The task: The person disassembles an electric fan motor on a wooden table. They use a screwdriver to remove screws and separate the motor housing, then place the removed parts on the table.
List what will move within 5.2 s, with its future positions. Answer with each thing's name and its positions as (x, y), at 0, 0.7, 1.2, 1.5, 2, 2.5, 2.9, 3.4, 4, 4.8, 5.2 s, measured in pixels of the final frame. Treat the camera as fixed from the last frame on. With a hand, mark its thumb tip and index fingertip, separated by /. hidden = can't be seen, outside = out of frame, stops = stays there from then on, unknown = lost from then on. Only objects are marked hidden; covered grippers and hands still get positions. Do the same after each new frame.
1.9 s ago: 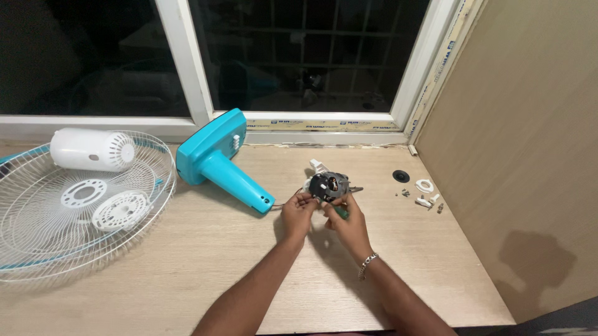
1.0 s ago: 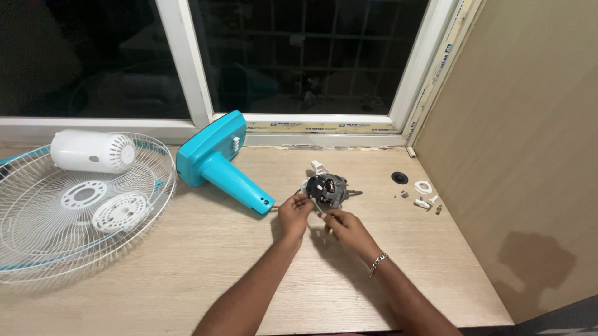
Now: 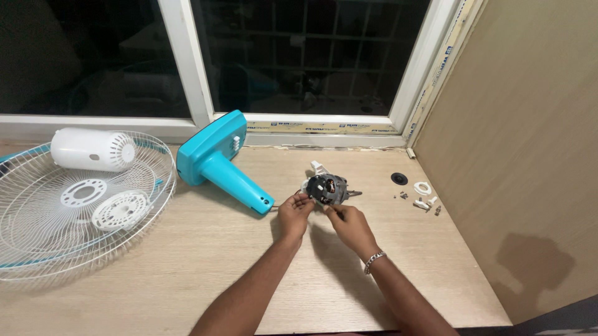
green-handled screwdriver: (329, 209) (330, 211) (332, 209) (329, 212) (325, 208) (331, 204) (339, 213) (333, 245) (354, 172) (329, 212) (329, 211)
right hand: (327, 208)/(327, 210) (325, 211)/(330, 214) (327, 210)/(337, 205) (326, 214)/(328, 211) (324, 212)/(323, 206) (331, 208)/(335, 209) (335, 212)/(334, 207) (339, 252)/(332, 248) (350, 175)/(350, 166) (329, 212)/(323, 211) (324, 211)/(327, 210)

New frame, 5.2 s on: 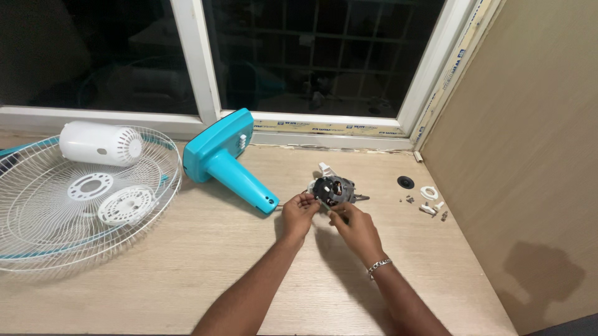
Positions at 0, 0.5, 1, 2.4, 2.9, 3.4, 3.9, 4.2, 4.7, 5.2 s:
green-handled screwdriver: (335, 213) (333, 209) (335, 196) (354, 187) (400, 194) (417, 195) (427, 164) (416, 133) (402, 129) (367, 155)
left hand: (319, 203)/(315, 198) (319, 202)/(315, 198) (318, 204)/(315, 198) (323, 206)/(313, 200) (317, 209)/(307, 187) (315, 213)/(299, 183) (356, 222)/(354, 217) (445, 319)/(445, 293) outside (332, 217)/(323, 181)
right hand: (329, 213)/(332, 211) (332, 213)/(333, 204) (321, 205)/(326, 203) (336, 200)/(346, 201) (389, 205)/(393, 204) (413, 203)/(417, 206) (413, 164)/(424, 174) (403, 134)/(406, 142) (391, 134)/(396, 142) (370, 160)/(366, 149)

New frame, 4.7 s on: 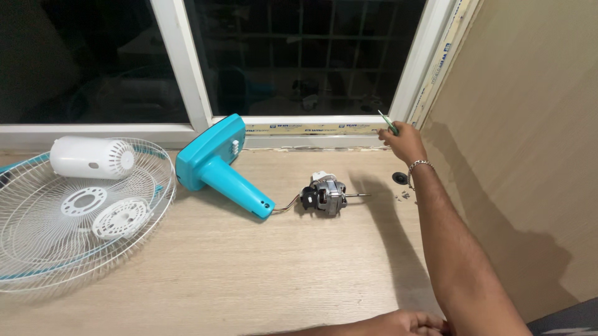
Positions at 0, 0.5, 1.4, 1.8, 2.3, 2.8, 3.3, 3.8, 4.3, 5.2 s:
green-handled screwdriver: (391, 125) (358, 153) (352, 192) (342, 200) (337, 204) (335, 203) (330, 200) (328, 200) (323, 207) (326, 211)
metal fan motor with shaft: (326, 196) (326, 197) (325, 197) (322, 194) (321, 192) (320, 192) (320, 193) (319, 194) (314, 191) (311, 189)
left hand: (437, 335)/(449, 329) (324, 216)/(313, 181) (317, 212)/(310, 193) (316, 209)/(305, 192) (314, 209)/(304, 195) (316, 209)/(303, 195) (318, 210)/(304, 196) (320, 210)/(305, 196) (305, 208)/(297, 191) (299, 195)/(295, 189)
right hand: (379, 131)/(386, 139) (361, 158)/(357, 147) (345, 193)/(346, 189) (332, 203)/(337, 197) (327, 206)/(332, 200) (323, 204)/(331, 199) (322, 205)/(329, 195) (326, 209)/(325, 192) (322, 213)/(319, 197) (321, 213)/(319, 204)

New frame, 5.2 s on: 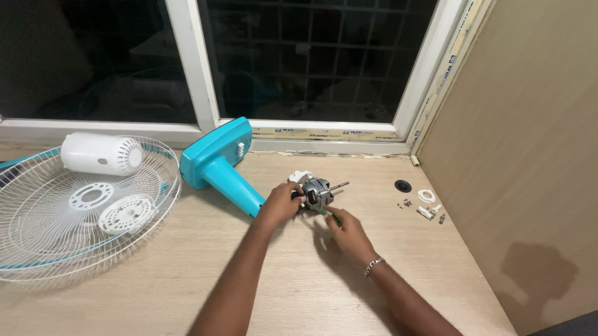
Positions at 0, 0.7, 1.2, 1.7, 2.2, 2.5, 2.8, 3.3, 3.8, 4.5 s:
green-handled screwdriver: (330, 216) (338, 223) (330, 223) (329, 223) (329, 223) (329, 224) (329, 224) (327, 229) (335, 217) (333, 224)
left hand: (304, 199)/(300, 193) (307, 200)/(305, 196) (308, 202)/(306, 198) (309, 202)/(307, 198) (310, 202)/(308, 199) (310, 202)/(308, 198) (311, 202)/(308, 198) (309, 202)/(308, 198) (310, 203)/(308, 200) (312, 210)/(310, 201)
right hand: (325, 217)/(324, 209) (339, 211)/(324, 223) (334, 215)/(318, 232) (333, 216)/(320, 231) (332, 217)/(322, 231) (332, 217)/(323, 232) (333, 217)/(323, 233) (323, 221)/(313, 225) (330, 218)/(331, 210) (329, 224)/(332, 219)

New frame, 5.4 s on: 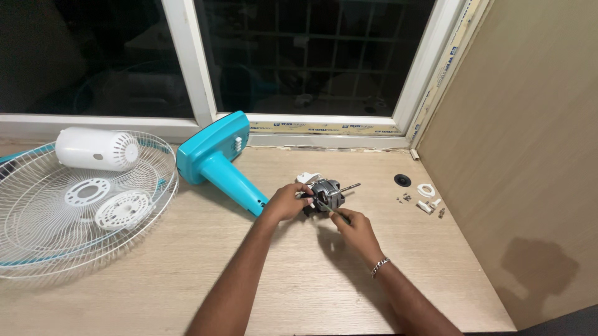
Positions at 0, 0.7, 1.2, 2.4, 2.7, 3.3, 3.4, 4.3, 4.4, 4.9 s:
green-handled screwdriver: (336, 215) (335, 210) (331, 212) (337, 212) (330, 206) (337, 215) (337, 214) (332, 203) (333, 204) (358, 201)
left hand: (311, 202)/(310, 194) (313, 203)/(311, 195) (312, 201)/(309, 195) (315, 203)/(312, 196) (315, 202)/(312, 195) (315, 202)/(313, 196) (316, 202)/(313, 196) (315, 203)/(312, 195) (314, 201)/(313, 191) (322, 209)/(300, 199)
right hand: (332, 214)/(332, 213) (333, 210)/(331, 213) (332, 214)/(337, 216) (334, 212)/(331, 208) (331, 213)/(325, 206) (333, 216)/(333, 211) (334, 216)/(330, 212) (332, 209)/(330, 205) (332, 205)/(332, 200) (350, 196)/(350, 195)

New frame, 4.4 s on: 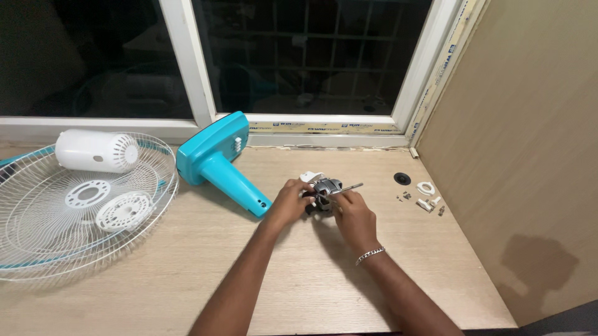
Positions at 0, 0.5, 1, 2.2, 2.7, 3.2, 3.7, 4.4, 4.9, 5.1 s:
green-handled screwdriver: (333, 203) (357, 199) (351, 211) (321, 174) (320, 177) (318, 162) (320, 162) (336, 161) (353, 194) (337, 208)
left hand: (313, 200)/(312, 190) (322, 208)/(299, 197) (312, 207)/(302, 196) (303, 205)/(301, 195) (304, 206)/(299, 191) (309, 209)/(303, 193) (307, 208)/(300, 198) (313, 209)/(309, 194) stops
right hand: (332, 204)/(331, 199) (349, 194)/(349, 193) (345, 217)/(344, 199) (319, 179)/(319, 174) (318, 182)/(321, 175) (314, 165)/(316, 168) (318, 165)/(319, 170) (330, 162)/(327, 164) (350, 196)/(348, 195) (341, 209)/(332, 207)

